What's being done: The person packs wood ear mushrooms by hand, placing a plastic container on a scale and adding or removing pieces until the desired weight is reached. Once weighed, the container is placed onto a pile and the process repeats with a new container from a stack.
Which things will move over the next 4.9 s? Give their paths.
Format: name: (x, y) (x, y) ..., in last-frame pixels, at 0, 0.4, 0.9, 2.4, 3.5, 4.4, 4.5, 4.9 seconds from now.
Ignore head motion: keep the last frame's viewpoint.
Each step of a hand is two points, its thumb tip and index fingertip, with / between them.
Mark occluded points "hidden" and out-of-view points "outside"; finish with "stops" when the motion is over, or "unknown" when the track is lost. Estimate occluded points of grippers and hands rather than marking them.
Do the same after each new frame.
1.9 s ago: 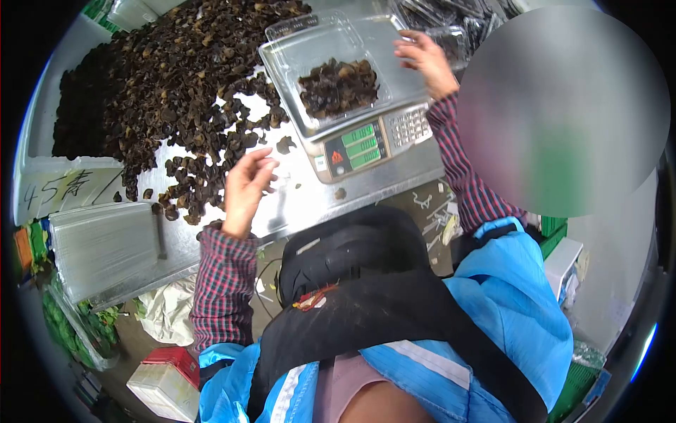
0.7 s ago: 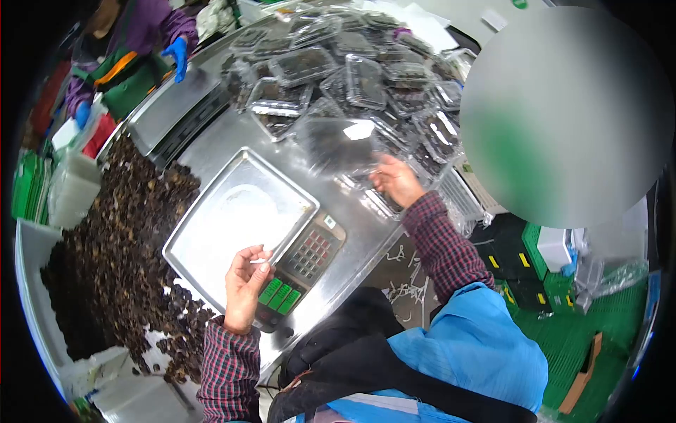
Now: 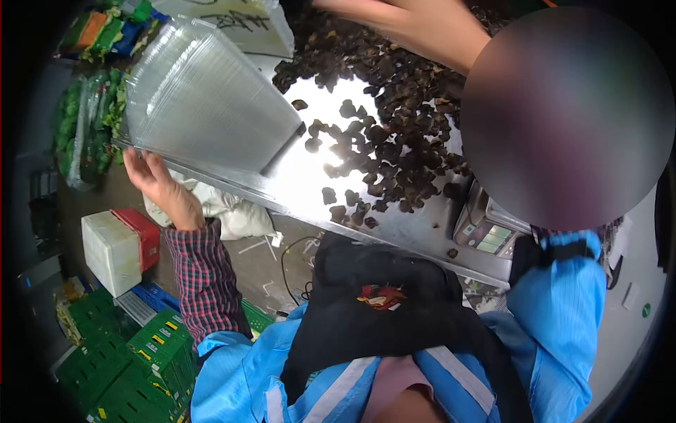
clear plastic clamshell container: hidden (139, 103) hidden (530, 183) stops
handful of wood ear mushrooms: hidden hidden hidden (442, 144) (527, 185) stops
small clump of wood ear mushrooms: hidden hidden hidden hidden hidden (403, 183) (411, 188) (423, 193)
left hand: (151, 155)/(133, 152) (141, 111)/(128, 116) (159, 118)/(129, 127) (448, 158)/(472, 116) (545, 201)/(540, 182) (411, 173)/(409, 162) (419, 179)/(421, 165) (416, 180)/(429, 172)
right hand: (349, 6)/outside (162, 127)/(155, 119) outside (451, 155)/(474, 131) (553, 216)/(561, 202) (451, 264)/(452, 247) (453, 264)/(454, 246) (460, 241)/(462, 224)

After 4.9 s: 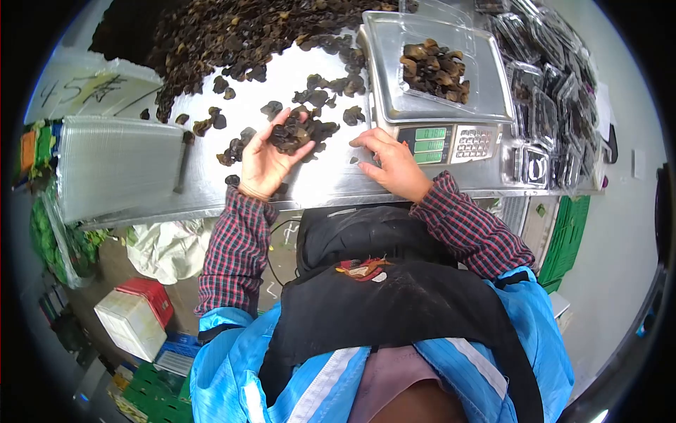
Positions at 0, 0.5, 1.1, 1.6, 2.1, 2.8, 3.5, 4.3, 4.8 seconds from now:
small clump of wood ear mushrooms: (289, 134) (239, 152) hidden hidden hidden hidden hidden hidden hidden
left hand: (268, 126)/(290, 111) (231, 162)/(219, 145) (321, 119)/(322, 101) (336, 82)/(340, 72) (407, 58)/(410, 40) (412, 58)/(411, 50) (411, 57)/(413, 50) (409, 61)/(409, 54) (411, 65)/(411, 59)
right hand: (365, 164)/(355, 144) (349, 125)/(344, 117) (473, 86)/(476, 74) (519, 129)/(521, 118) (468, 67)/(466, 56) (431, 53)/(431, 49) (429, 53)/(429, 49) (430, 56)/(430, 53) (428, 62)/(428, 59)

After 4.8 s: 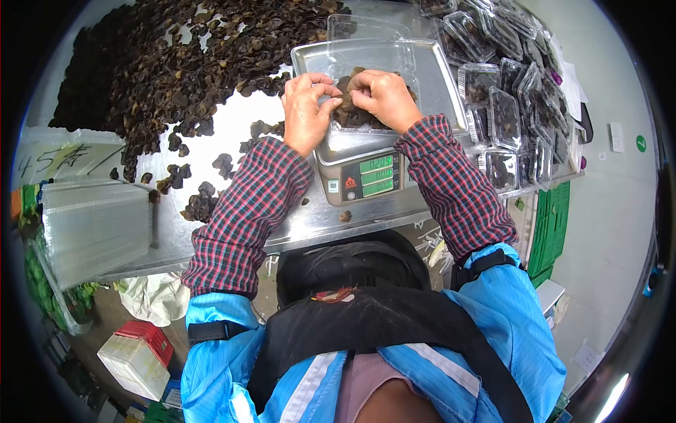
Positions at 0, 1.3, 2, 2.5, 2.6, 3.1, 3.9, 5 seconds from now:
clear plastic clamshell container: (369, 93) (369, 93) (369, 93) (369, 93) (369, 93) (377, 92) (380, 100) (520, 134)
handful of wood ear mushrooms: (360, 105) (374, 101) (374, 101) (374, 101) (374, 101) (386, 101) (375, 98) hidden
left hand: (337, 101)/(337, 95) (267, 133)/(273, 126) (298, 128)/(303, 118) (296, 184)/(302, 178) (295, 180)/(299, 176) (380, 93)/(386, 81) (343, 123)/(339, 108) (359, 152)/(357, 143)
right hand: (353, 95)/(355, 90) (435, 260)/(439, 261) (463, 157)/(460, 151) (443, 158)/(440, 153) (447, 157)/(444, 152) (423, 64)/(424, 57) (422, 131)/(426, 104) (521, 144)/(529, 143)

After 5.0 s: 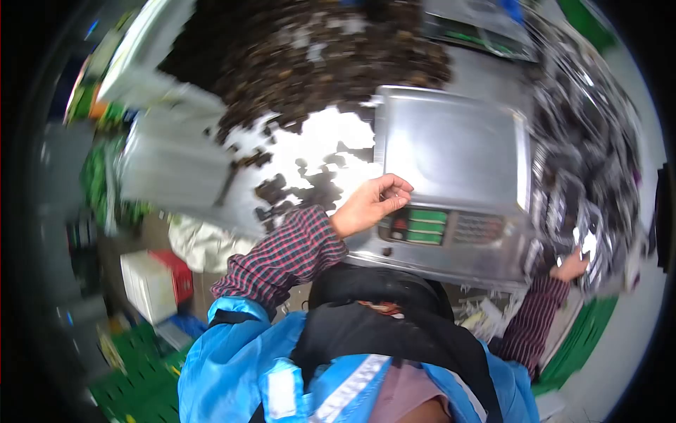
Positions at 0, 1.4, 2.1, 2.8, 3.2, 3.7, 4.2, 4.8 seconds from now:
handful of wood ear mushrooms: hidden hidden hidden hidden hidden hidden (295, 87) (273, 94)
left hand: (404, 201)/(407, 192) (130, 179)/(113, 186) (268, 123)/(271, 117) (269, 91)/(274, 83) (267, 97)/(269, 91) (270, 97)/(274, 92) (288, 111)/(273, 70) (276, 107)/(270, 79)
right hand: (578, 244)/(586, 245) (107, 86)/(101, 87) (323, 109)/(330, 100) (273, 94)/(277, 87) (271, 95)/(273, 92) (276, 94)/(280, 93) (312, 106)/(324, 67) (272, 112)/(279, 81)

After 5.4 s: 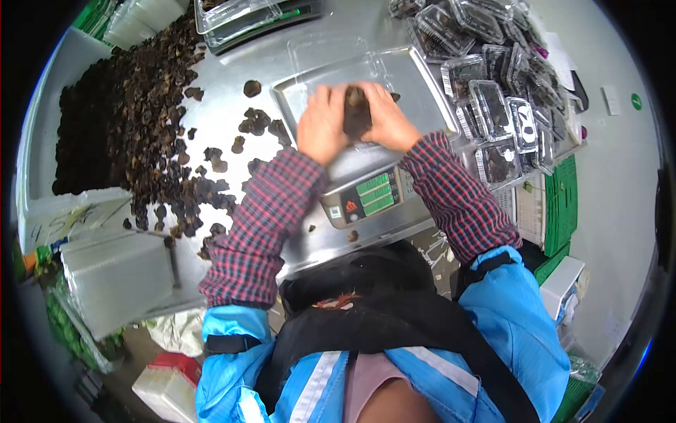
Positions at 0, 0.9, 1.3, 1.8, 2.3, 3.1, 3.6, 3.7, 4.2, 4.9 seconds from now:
clear plastic clamshell container: (343, 100) (343, 100) (343, 100) (343, 100) (343, 100) (343, 100) (343, 100) (343, 100) (343, 100) (355, 117)
single wood ear mushroom: hidden hidden hidden hidden hidden (257, 224) (297, 224) (311, 217) hidden hidden
brown wood ear mushroom piece: hidden hidden hidden hidden hidden (242, 231) (233, 230) (229, 227) hidden hidden
left hand: (349, 132)/(347, 87) (280, 194)/(270, 174) (221, 239)/(243, 224) (228, 243)/(239, 230) (210, 213)/(196, 204) (260, 238)/(257, 211) (246, 232)/(246, 221) (243, 230)/(241, 218) (271, 158)/(262, 136) (309, 140)/(300, 130)
right hand: (356, 138)/(354, 88) (369, 110)/(373, 90) (252, 283)/(227, 268) (254, 291)/(228, 277) (346, 129)/(335, 109) (267, 228)/(262, 214) (301, 233)/(299, 222) (313, 224)/(311, 215) (326, 205)/(315, 184) (417, 124)/(395, 100)

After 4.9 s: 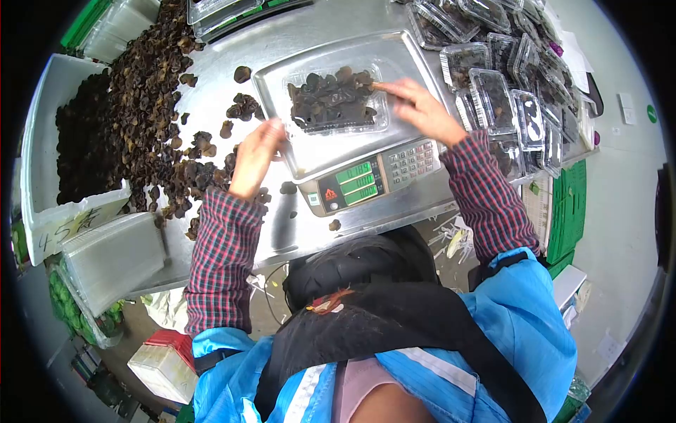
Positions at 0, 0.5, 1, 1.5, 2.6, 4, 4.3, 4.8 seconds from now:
left hand: (282, 125)/(276, 115) (286, 144)/(279, 130) (236, 179)/(239, 168) (283, 139)/(272, 116) (191, 224)/(180, 217) (90, 292)/(83, 312) (91, 292)/(81, 318) (94, 291)/(84, 312)
right hand: (401, 109)/(378, 84) (402, 121)/(411, 92) (450, 138)/(447, 120) (391, 98)/(392, 94) (286, 56)/(277, 39) (95, 287)/(96, 283) (85, 288)/(86, 284) (86, 291)/(84, 286)

